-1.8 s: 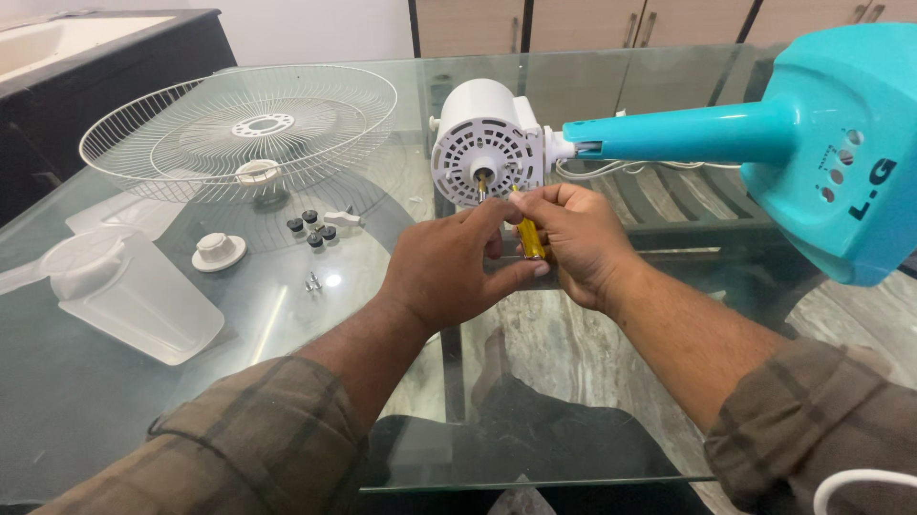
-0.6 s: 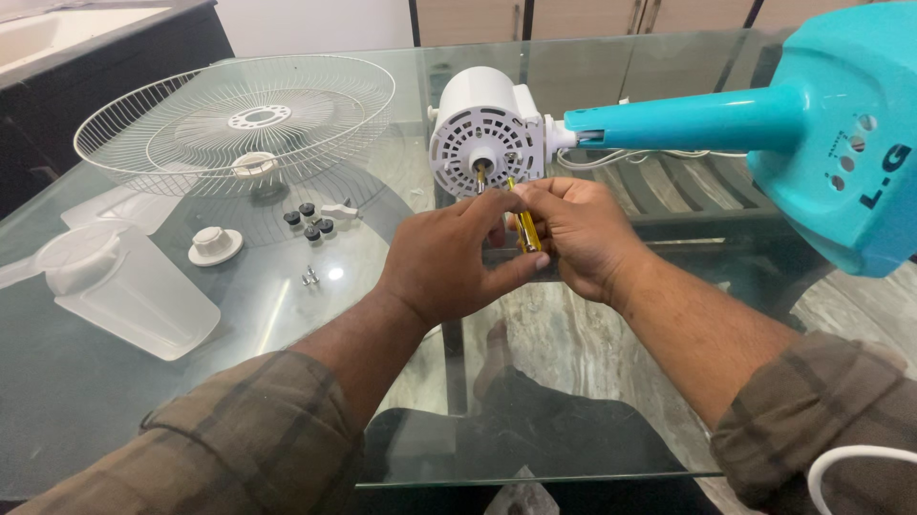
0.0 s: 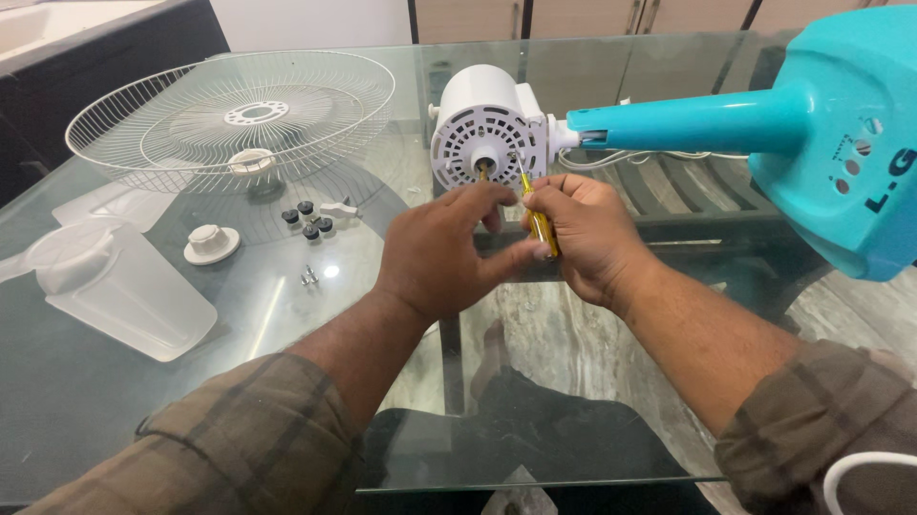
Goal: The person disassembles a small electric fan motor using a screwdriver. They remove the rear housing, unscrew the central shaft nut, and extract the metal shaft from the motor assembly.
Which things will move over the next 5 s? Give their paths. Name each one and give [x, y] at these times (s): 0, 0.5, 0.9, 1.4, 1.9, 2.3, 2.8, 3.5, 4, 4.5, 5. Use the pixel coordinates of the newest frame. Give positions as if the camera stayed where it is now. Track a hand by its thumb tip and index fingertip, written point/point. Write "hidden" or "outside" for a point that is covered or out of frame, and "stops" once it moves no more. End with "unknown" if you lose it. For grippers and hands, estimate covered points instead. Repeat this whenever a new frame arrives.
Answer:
yellow-handled screwdriver: [534, 210] [534, 212] [536, 213] [531, 212] [572, 176] [552, 189] [547, 190] [547, 191] [552, 186] [530, 220] [526, 219]
left hand: [540, 256]/[506, 203] [490, 203]/[479, 181] [488, 203]/[479, 182] [489, 204]/[480, 183] [491, 203]/[482, 183] [490, 205]/[481, 183] [491, 205]/[482, 180] [491, 204]/[482, 181] [535, 252]/[495, 216] [537, 278]/[514, 234] [538, 279]/[508, 237]
right hand: [529, 195]/[527, 193] [530, 196]/[524, 201] [533, 191]/[523, 202] [532, 197]/[521, 199] [535, 162]/[524, 169] [516, 182]/[512, 162] [513, 185]/[506, 162] [514, 185]/[506, 166] [527, 177]/[532, 188] [522, 191]/[513, 203] [518, 182]/[512, 199]

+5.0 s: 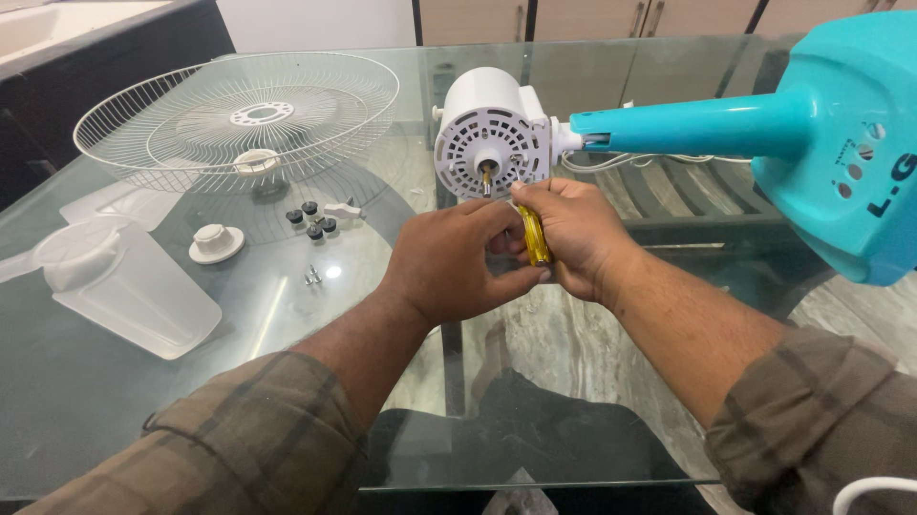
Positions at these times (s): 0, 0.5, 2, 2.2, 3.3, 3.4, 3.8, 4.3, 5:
left hand: [539, 281]/[509, 240] [537, 275]/[510, 233] [527, 267]/[527, 205] [523, 265]/[527, 208] [540, 271]/[521, 214] [538, 271]/[519, 217] [538, 268]/[525, 212] [529, 276]/[520, 216] [531, 277]/[518, 218]

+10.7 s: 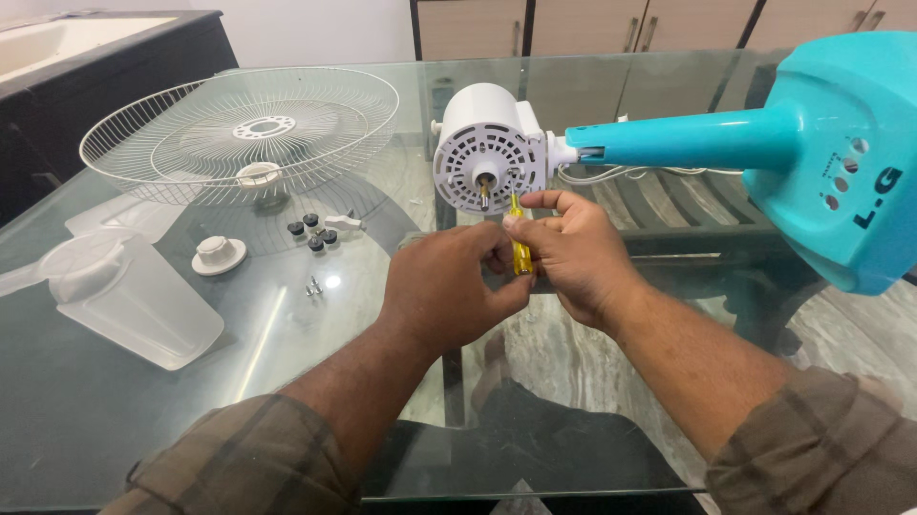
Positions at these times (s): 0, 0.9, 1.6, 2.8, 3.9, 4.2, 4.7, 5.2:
left hand: [518, 286]/[502, 264] [520, 282]/[511, 240] [521, 287]/[507, 234] [523, 286]/[506, 240] [520, 291]/[504, 238] [520, 288]/[506, 239] [526, 288]/[508, 241] [521, 286]/[523, 236]
right hand: [513, 217]/[521, 201] [519, 208]/[518, 207] [518, 216]/[522, 203] [521, 214]/[517, 208] [520, 213]/[508, 219] [519, 214]/[505, 221] [520, 210]/[504, 218] [525, 207]/[507, 213]

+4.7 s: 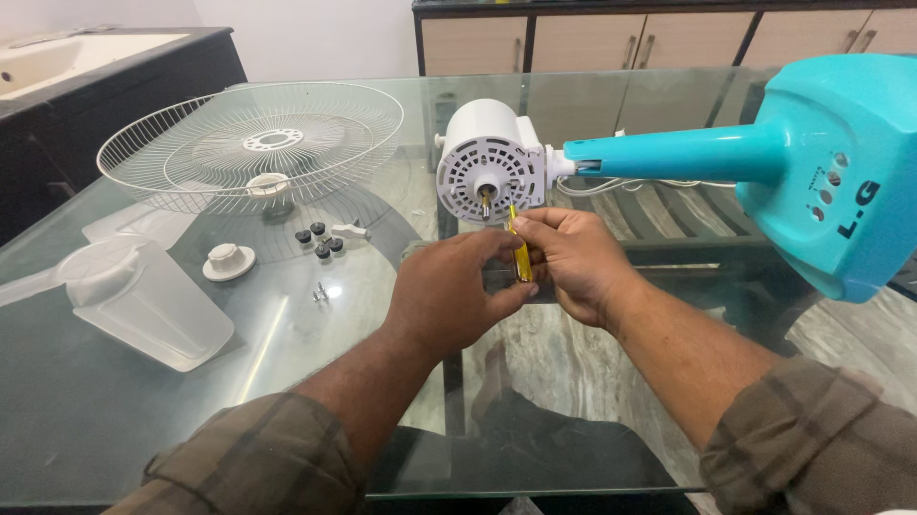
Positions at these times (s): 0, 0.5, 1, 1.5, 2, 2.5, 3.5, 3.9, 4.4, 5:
left hand: [528, 292]/[510, 247] [523, 291]/[525, 242] [516, 297]/[523, 250] [521, 296]/[525, 249] [527, 293]/[526, 247] [533, 293]/[526, 244] [530, 302]/[519, 243] [523, 293]/[518, 241] [520, 292]/[520, 240] [521, 273]/[492, 225]

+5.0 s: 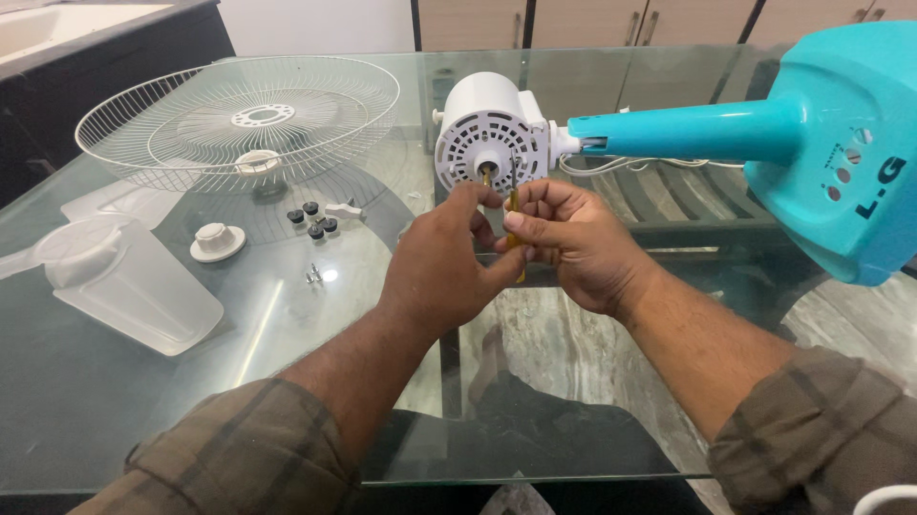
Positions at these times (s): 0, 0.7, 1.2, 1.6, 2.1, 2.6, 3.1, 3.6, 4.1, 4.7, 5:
yellow-handled screwdriver: [513, 220] [406, 195] [415, 193] [418, 195] [421, 194] [431, 195] [449, 188] [484, 222] stops
left hand: [522, 257]/[492, 207] [425, 190]/[425, 180] [438, 194]/[433, 180] [439, 195]/[434, 182] [443, 196]/[440, 184] [454, 202]/[452, 187] [465, 192]/[476, 196] [487, 235]/[494, 205] [494, 224]/[489, 211] [499, 221]/[484, 218] [499, 219]/[482, 215]
right hand: [513, 213]/[509, 207] [533, 191]/[523, 200] [528, 153]/[516, 170] [525, 154]/[521, 169] [513, 158]/[515, 168] [513, 157]/[511, 165] [527, 168]/[524, 179] [545, 178]/[543, 185] [546, 182]/[536, 174] [536, 190]/[522, 178] [533, 190]/[521, 178]

